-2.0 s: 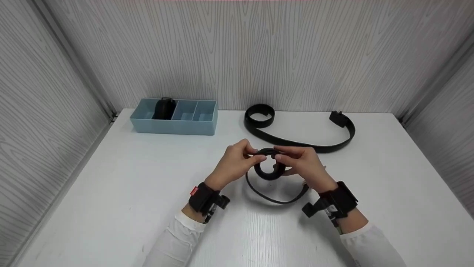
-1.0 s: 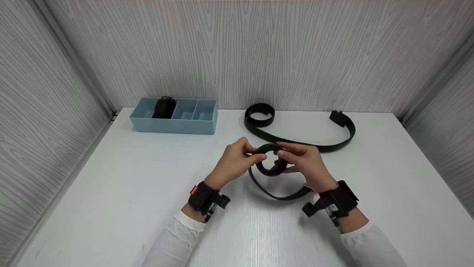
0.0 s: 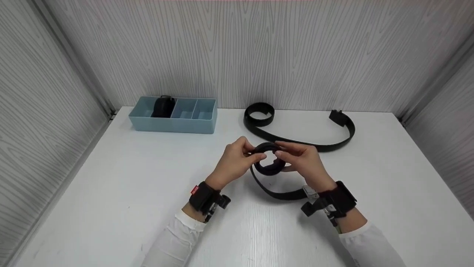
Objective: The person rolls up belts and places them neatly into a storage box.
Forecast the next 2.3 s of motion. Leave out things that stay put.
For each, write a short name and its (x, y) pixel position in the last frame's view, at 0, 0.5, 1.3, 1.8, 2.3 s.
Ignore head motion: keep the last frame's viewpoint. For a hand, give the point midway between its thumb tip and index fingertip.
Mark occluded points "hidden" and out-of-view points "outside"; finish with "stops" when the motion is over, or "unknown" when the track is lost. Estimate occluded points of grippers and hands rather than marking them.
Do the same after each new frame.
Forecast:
black belt with silver buckle: (269, 170) (268, 179) (268, 180) (268, 172) (267, 180)
right hand: (273, 143) (269, 151) (268, 153) (272, 146) (268, 154)

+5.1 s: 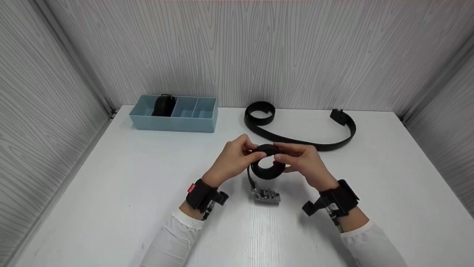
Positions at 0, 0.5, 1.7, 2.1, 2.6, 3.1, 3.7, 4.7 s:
black belt with silver buckle: (268, 173) (268, 172) (267, 175) (269, 165) (269, 164) (261, 154) (270, 164) (265, 162)
left hand: (257, 150) (256, 152) (259, 156) (259, 148) (261, 150) (249, 139) (265, 149) (264, 148)

